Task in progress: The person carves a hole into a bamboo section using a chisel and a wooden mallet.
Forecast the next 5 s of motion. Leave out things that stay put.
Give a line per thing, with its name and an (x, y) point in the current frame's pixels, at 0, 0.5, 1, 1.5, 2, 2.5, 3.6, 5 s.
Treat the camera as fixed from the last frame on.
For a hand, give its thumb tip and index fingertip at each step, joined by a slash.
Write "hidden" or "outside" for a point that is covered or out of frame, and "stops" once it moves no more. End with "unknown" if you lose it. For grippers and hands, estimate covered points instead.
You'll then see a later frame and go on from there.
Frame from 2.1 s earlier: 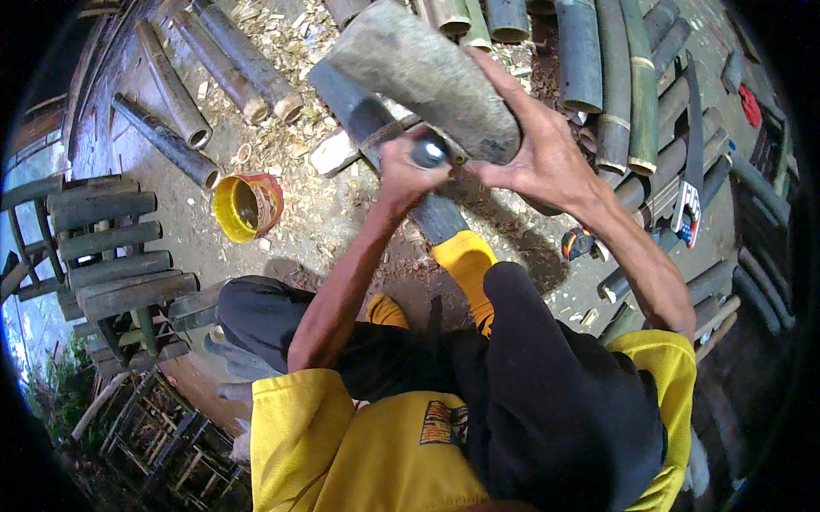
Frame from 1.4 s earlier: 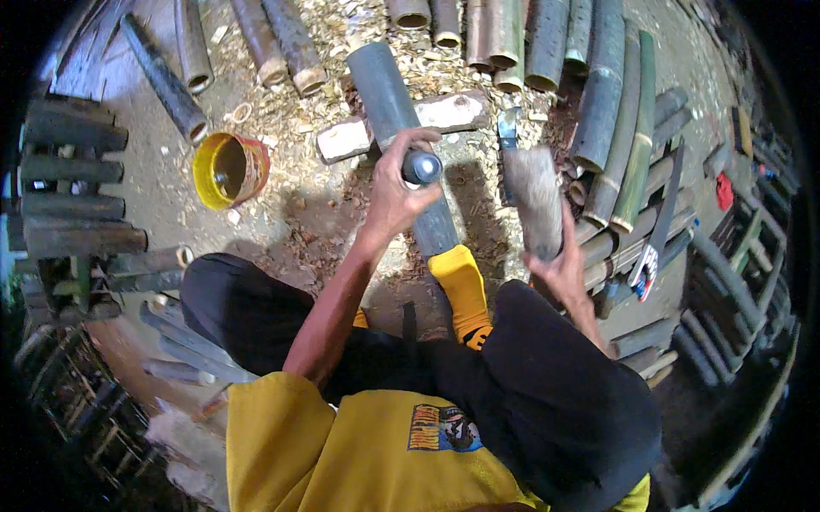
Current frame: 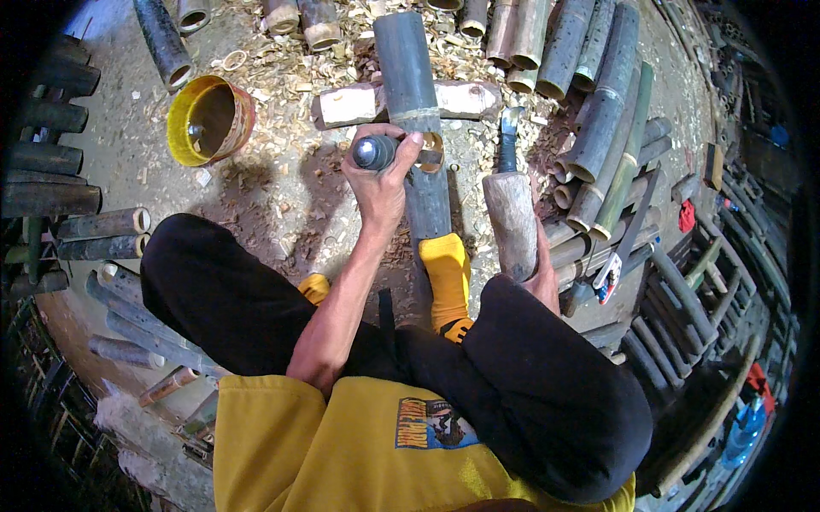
wooden mallet: (511, 227) (390, 143) (444, 86) (639, 113) (546, 144) (550, 168) (572, 155) (495, 270)
black-handled chisel: (381, 152) (419, 146) (457, 141) (494, 139) (494, 149) (423, 145) (511, 158) (386, 105)
left hand: (415, 138)/(402, 138) (413, 150)/(398, 136) (487, 139)/(463, 127) (511, 137)/(492, 125) (503, 149)/(492, 133) (457, 135)/(437, 128) (503, 174)/(520, 154) (441, 102)/(419, 90)
right hand: (502, 274)/(542, 220) (504, 216)/(448, 106) (523, 188)/(495, 41) (555, 188)/(650, 96) (535, 209)/(583, 120) (538, 235)/(588, 157) (545, 227)/(610, 145) (483, 300)/(514, 267)

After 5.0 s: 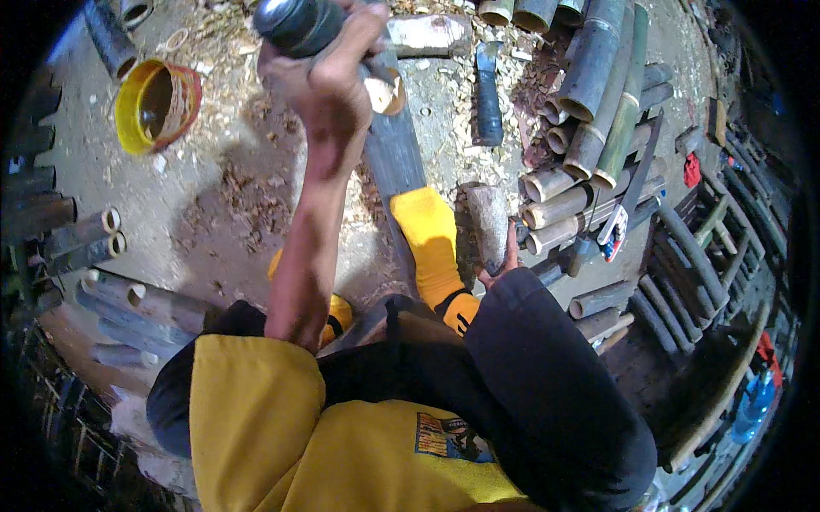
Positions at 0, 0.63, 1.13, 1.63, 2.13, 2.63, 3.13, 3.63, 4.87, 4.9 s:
wooden mallet: (488, 227) (486, 221) (485, 217) (484, 228) (502, 239) (568, 228) (569, 242) (515, 220) (569, 233) (552, 232)
black-handled chisel: (305, 26) (233, 279) (395, 229) (410, 228) (382, 227) (395, 228) (448, 221) (477, 213) (469, 220) (477, 218)
left hand: (374, 9)/(347, 3) (352, 249)/(304, 245) (433, 226)/(418, 211) (435, 236)/(426, 220) (408, 218)/(396, 210) (424, 221)/(413, 213) (479, 222)/(457, 210) (499, 211)/(478, 198) (484, 206)/(466, 200) (489, 209)/(470, 201)
right hand: (476, 260)/(509, 222) (482, 286)/(517, 241) (414, 244)/(411, 200) (474, 265)/(509, 236) (492, 281)/(524, 236) (525, 295)/(606, 234) (516, 322)/(573, 259) (526, 282)/(560, 211) (526, 298)/(583, 235) (522, 294)/(570, 234)

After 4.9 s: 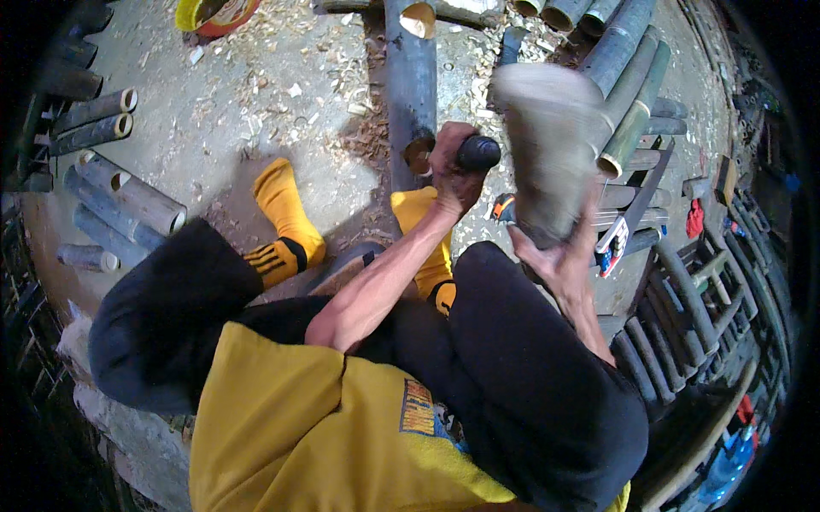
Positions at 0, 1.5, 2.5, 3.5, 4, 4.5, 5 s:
wooden mallet: (547, 154) (553, 161) (447, 181) (412, 121) (573, 160) (449, 71) (362, 120)
black-handled chisel: (471, 154) (474, 167) (395, 101) (431, 113) (446, 119) (427, 145) hidden
left hand: (484, 147)/(467, 133) (495, 172)/(484, 155) (399, 114)/(382, 82) (410, 155)/(415, 128) (435, 134)/(428, 118) (410, 156)/(419, 129) (370, 159)/(367, 116)
right hand: (512, 230)/(566, 154) (515, 233)/(582, 167) (447, 228)/(480, 191) (469, 213)/(515, 133) (547, 202)/(632, 164) (481, 211)/(551, 132) (468, 190)/(466, 100)

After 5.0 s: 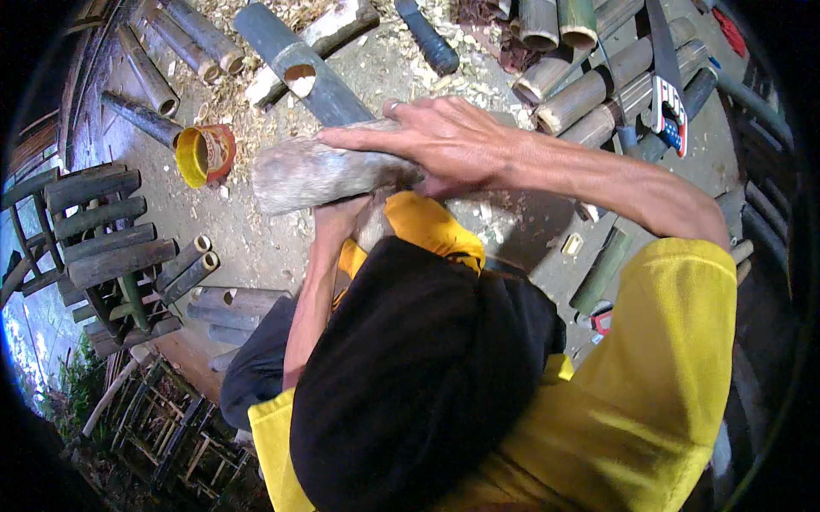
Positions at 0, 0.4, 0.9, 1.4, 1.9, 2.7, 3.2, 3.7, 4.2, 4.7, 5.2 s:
wooden mallet: (331, 173) (313, 150) (337, 168) (461, 142) hidden hidden hidden (443, 184) stops
black-handled chisel: hidden hidden hidden (325, 185) (466, 136) (495, 67) stops
bamboo section with two carved holes: (336, 105) (336, 105) (336, 105) (336, 105) (336, 105) (330, 111) (351, 103) (156, 205) (150, 232) (236, 109) (226, 89)
left hand: (370, 188)/(349, 158) (342, 161)/(330, 143) (373, 173)/(351, 147) (329, 184)/(322, 174) (448, 185)/(458, 141) (392, 142)/(368, 141) (348, 113)/(381, 88) (294, 95)/(328, 50) (284, 95)/(330, 61) (235, 101)/(301, 41) (215, 82)/(281, 13)
right hand: (423, 176)/(332, 129) (414, 169)/(333, 109) (432, 181)/(348, 122) (496, 193)/(486, 126) (459, 109)/(449, 104) (579, 211)/(589, 192) unknown

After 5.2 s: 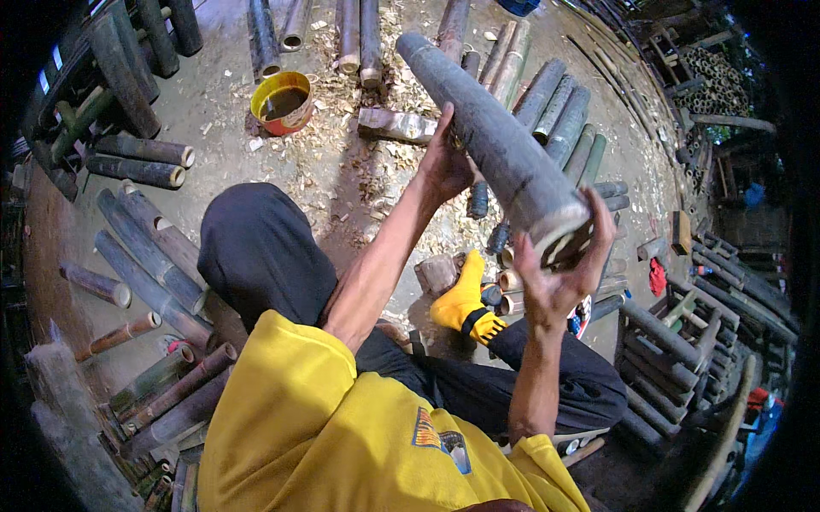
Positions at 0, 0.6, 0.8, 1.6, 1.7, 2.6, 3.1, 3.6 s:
bamboo section with two carved holes: (493, 138) (456, 75) (475, 52) (459, 43) (454, 55) (467, 42) (458, 84) (442, 140)
left hand: (446, 108)/(483, 119) (449, 172)/(448, 173) (482, 170)/(481, 174) (477, 177)/(480, 182) (482, 181)/(484, 186) (296, 142)/(313, 134) (326, 131)/(341, 130) (401, 181)/(399, 183)
right hand: (522, 226)/(591, 183) (521, 64)/(542, 32) (542, 21)/(564, 1) (513, 4)/outside (505, 23)/(505, 0) (528, 4)/(526, 4) (516, 113)/(514, 75) (453, 262)/(484, 217)

